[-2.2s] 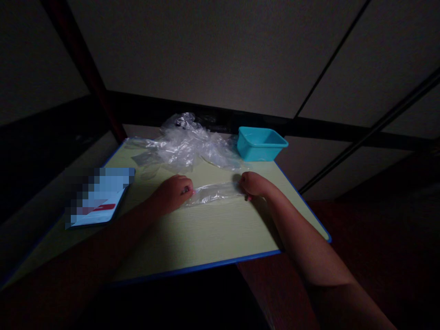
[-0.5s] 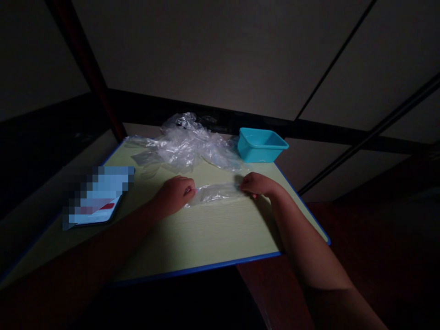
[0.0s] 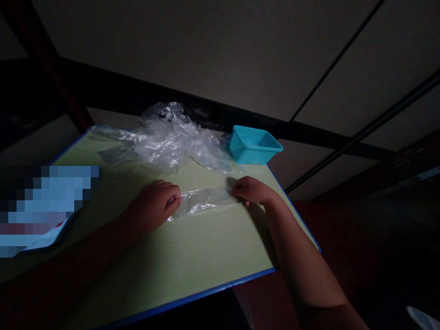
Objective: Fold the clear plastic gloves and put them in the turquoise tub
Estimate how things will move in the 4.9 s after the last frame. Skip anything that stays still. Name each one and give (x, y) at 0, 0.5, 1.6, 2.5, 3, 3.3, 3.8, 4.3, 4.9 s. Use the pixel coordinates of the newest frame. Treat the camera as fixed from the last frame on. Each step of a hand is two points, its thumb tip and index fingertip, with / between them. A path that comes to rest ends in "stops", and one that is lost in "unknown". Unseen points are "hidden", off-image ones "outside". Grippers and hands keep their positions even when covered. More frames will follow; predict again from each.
left hand: (181, 198)/(176, 205) (183, 200)/(178, 207) (182, 200)/(174, 208) (179, 199)/(173, 205) (178, 201)/(194, 195) (180, 201)/(192, 194) (180, 201)/(194, 197) (191, 204)/(199, 184) (188, 213)/(207, 202)
right hand: (234, 194)/(237, 199) (233, 192)/(238, 196) (233, 190)/(237, 196) (232, 190)/(236, 195) (233, 189)/(234, 185) (226, 180)/(222, 176) (215, 210)/(211, 185) (218, 229)/(208, 191) (221, 234)/(207, 190)

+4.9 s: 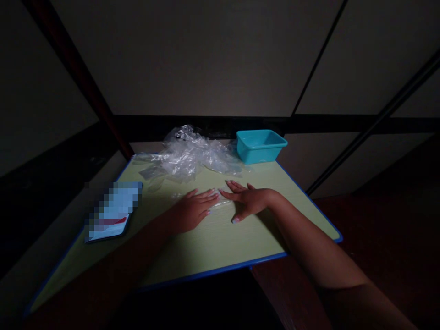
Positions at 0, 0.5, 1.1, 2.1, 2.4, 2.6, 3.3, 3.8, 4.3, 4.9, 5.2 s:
left hand: (206, 210)/(221, 200) (204, 219)/(219, 209) (206, 226)/(218, 210) (200, 217)/(210, 200) (204, 210)/(211, 192) (209, 209)/(217, 196) (207, 211)/(218, 197) (208, 211)/(218, 196) (208, 211)/(220, 202) (208, 211)/(216, 208) (207, 210)/(219, 203)
right hand: (236, 226)/(221, 191) (236, 223)/(221, 192) (236, 223)/(221, 191) (236, 223)/(221, 191) (236, 223)/(222, 191) (237, 223)/(222, 191) (230, 224)/(220, 194) (231, 237)/(224, 202) unknown

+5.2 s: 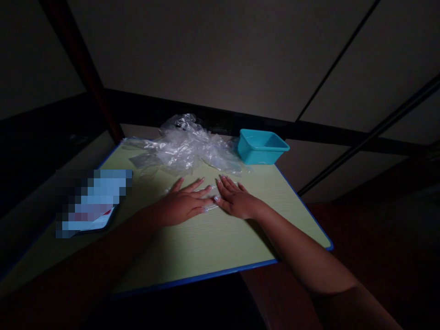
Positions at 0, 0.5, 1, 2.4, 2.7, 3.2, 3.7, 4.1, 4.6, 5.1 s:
clear plastic glove: (212, 198) (210, 200) (200, 201) (198, 201) (197, 202) (205, 197) (203, 201) (205, 200) (210, 200) (214, 199)
left hand: (203, 208)/(215, 201) (203, 209)/(213, 204) (194, 185)/(197, 182) (183, 189)/(176, 189) (177, 184)/(173, 186) (221, 229)/(220, 193) (211, 216)/(199, 188) (207, 219)/(200, 190) (208, 218)/(207, 190) (207, 220)/(215, 199)
right hand: (213, 200)/(217, 181) (212, 197)/(210, 176) (211, 205)/(205, 185) (207, 211)/(200, 190) (207, 212)/(201, 190) (206, 216)/(201, 192) (207, 214)/(202, 188) (211, 212)/(208, 184) (217, 206)/(215, 182) (220, 209)/(217, 183)

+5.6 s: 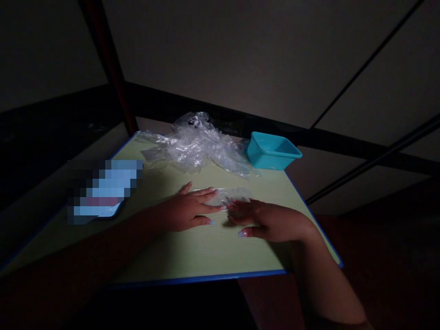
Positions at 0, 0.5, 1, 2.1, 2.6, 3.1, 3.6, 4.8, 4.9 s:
left hand: (208, 221)/(223, 209) (210, 218)/(221, 194) (210, 217)/(220, 195) (208, 201)/(211, 205) (208, 198)/(211, 201) (204, 195)/(203, 199) (198, 195)/(196, 198) (191, 187)/(190, 191) (193, 186)/(190, 191)
right hand: (241, 237)/(226, 224) (238, 241)/(225, 216) (231, 239)/(220, 212) (236, 218)/(226, 200) (247, 207)/(246, 207) (246, 199)/(246, 204) (249, 202)/(248, 205) (242, 194)/(246, 199) (241, 193)/(246, 199)

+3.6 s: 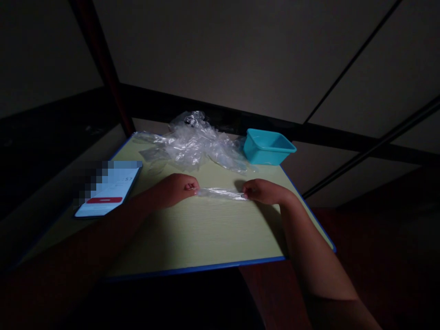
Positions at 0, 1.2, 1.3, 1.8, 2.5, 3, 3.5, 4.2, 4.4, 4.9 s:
clear plastic glove: (219, 193) (214, 191) (214, 190) (213, 196) (201, 197) stops
left hand: (198, 192)/(196, 194) (190, 184)/(189, 188) (192, 183)/(190, 188) (190, 165)/(190, 179) (189, 170)/(185, 160) (200, 209)/(198, 174) (185, 179)/(183, 174) (180, 183)/(183, 184) (179, 185)/(181, 186) (178, 190)/(183, 187)
right hand: (246, 196)/(245, 200) (240, 189)/(244, 194) (239, 188)/(244, 194) (235, 183)/(237, 188) (212, 212)/(203, 191) (217, 204)/(210, 183) (218, 203)/(213, 182) unknown

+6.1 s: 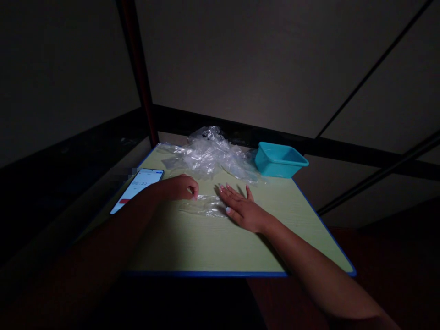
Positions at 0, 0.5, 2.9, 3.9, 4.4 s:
clear plastic glove: (214, 206) (214, 206) (217, 205) (224, 207) (228, 206)
left hand: (193, 198)/(195, 200) (193, 198)/(194, 200) (196, 168)/(212, 162) (223, 194)/(224, 186) (223, 215)/(227, 198)
right hand: (225, 210)/(217, 190) (218, 218)/(209, 198) unknown

